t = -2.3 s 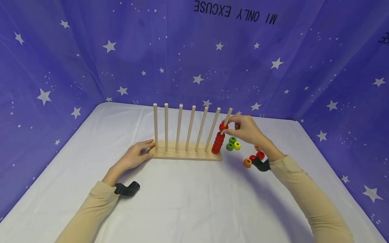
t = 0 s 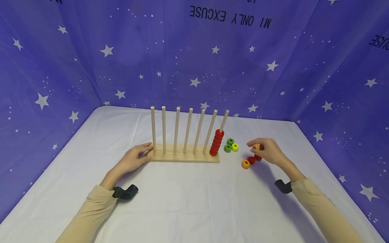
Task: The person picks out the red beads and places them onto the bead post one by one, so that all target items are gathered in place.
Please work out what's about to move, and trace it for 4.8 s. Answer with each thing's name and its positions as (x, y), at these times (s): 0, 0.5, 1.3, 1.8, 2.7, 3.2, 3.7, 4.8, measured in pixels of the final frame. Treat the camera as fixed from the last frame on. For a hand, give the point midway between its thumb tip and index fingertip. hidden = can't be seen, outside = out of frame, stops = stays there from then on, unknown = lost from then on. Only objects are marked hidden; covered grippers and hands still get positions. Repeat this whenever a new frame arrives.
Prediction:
red wooden bead: (251, 160) (251, 160) (251, 160) (251, 160) (252, 159) (253, 155) (251, 149) (249, 138)
right hand: (249, 149) (251, 158) (251, 162) (251, 162) (252, 160) (253, 156) (251, 151) (248, 139)

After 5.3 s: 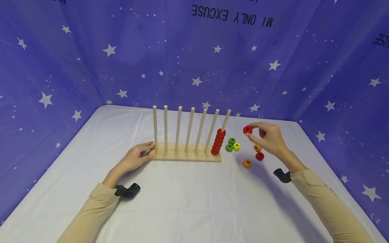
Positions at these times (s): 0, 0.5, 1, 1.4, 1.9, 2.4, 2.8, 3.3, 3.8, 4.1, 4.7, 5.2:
red wooden bead: (247, 130) (245, 123) (241, 114) (238, 107) (234, 106) (230, 108) (229, 110) (228, 115) (225, 121) (224, 125) (223, 128) (222, 128)
right hand: (247, 131) (245, 124) (241, 116) (238, 108) (234, 107) (230, 109) (229, 111) (228, 115) (226, 121) (224, 125) (223, 130) (224, 130)

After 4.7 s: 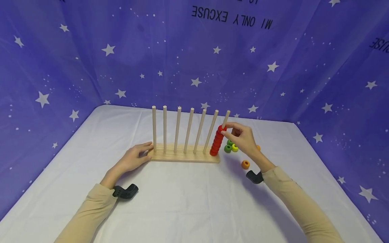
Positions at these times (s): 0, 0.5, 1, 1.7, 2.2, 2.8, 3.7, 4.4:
right hand: (222, 131) (223, 131) (230, 134) (251, 140) (255, 147) (261, 151) (260, 155) (258, 155)

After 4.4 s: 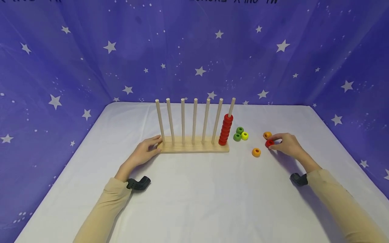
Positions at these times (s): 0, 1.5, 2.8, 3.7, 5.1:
red wooden bead: (269, 144) (268, 137) (266, 127) (264, 119) (251, 102)
right hand: (269, 144) (268, 138) (266, 129) (263, 121) (250, 104)

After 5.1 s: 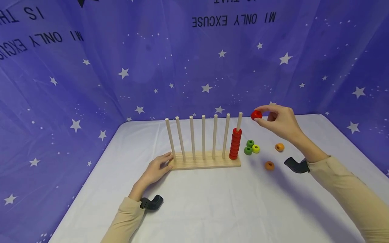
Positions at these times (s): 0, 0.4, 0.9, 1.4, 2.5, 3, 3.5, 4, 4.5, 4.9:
red wooden bead: (257, 115) (254, 111) (248, 108) (242, 109) (238, 117) (237, 124) stops
right hand: (256, 116) (253, 112) (248, 108) (241, 110) (237, 119) (237, 126) (234, 127) (235, 128) (235, 128) (242, 127)

